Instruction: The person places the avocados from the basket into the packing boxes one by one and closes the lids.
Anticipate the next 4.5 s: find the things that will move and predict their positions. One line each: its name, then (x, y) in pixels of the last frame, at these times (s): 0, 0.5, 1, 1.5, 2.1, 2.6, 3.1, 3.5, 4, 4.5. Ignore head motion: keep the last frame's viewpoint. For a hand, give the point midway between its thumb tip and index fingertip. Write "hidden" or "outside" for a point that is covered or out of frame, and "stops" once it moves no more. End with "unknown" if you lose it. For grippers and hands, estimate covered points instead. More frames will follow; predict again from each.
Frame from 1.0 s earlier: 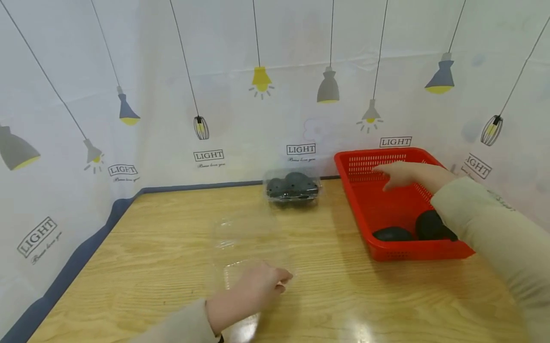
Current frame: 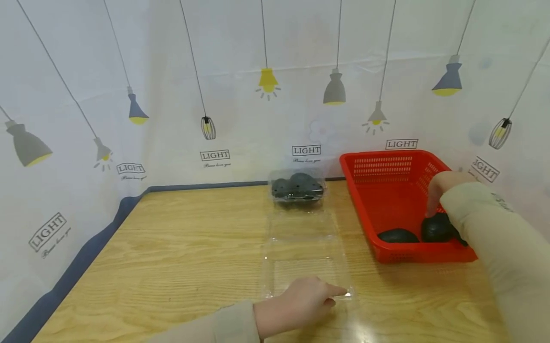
dark green avocado: (437, 229) (436, 229) (418, 224) (406, 223) (407, 223) (407, 209) (389, 187) (346, 197) (297, 240) (286, 273)
left hand: (338, 290) (322, 287) (275, 250) (273, 262) stops
right hand: (424, 206) (421, 206) (404, 208) (388, 215) (388, 218) (385, 204) (371, 181) (332, 190) (290, 227) (278, 261)

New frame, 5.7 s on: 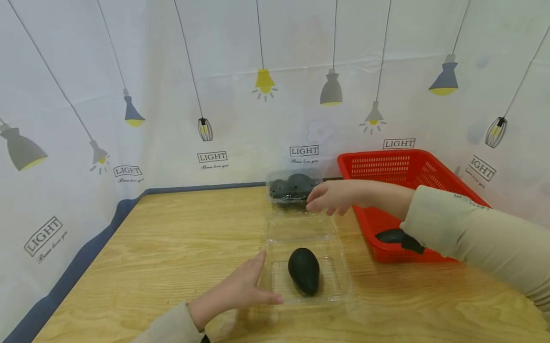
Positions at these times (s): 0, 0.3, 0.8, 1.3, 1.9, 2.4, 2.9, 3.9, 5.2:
dark green avocado: (394, 236) (394, 236) (396, 236) (400, 233) (397, 234) (395, 232) (398, 233) (391, 204) (323, 256)
right hand: (308, 208) (359, 199) (376, 225) (381, 215) (382, 224) (376, 229) (382, 234) (373, 202) (311, 245)

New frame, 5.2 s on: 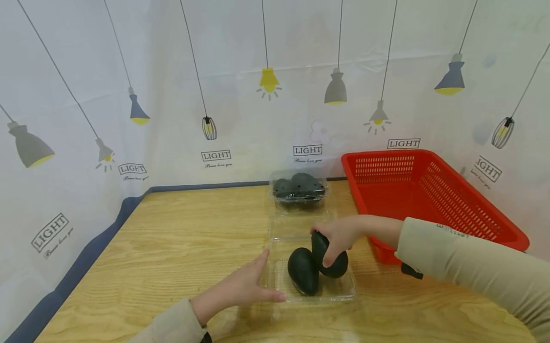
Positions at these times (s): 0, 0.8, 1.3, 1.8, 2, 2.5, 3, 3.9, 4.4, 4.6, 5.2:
dark green avocado: (329, 254) (317, 267) stops
right hand: (315, 245) (310, 250) (326, 238) (335, 243) (331, 237) (331, 234) (335, 212) (339, 217) (341, 239) (342, 251) (339, 260)

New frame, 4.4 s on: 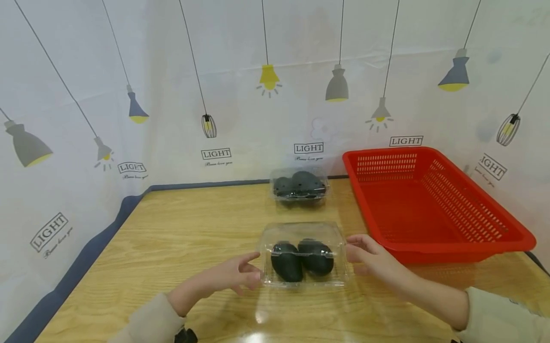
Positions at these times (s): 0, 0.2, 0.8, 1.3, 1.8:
left hand: (263, 256) (262, 255) (270, 265) (273, 254) unknown
right hand: (343, 239) (344, 250) (340, 260) (340, 249) unknown

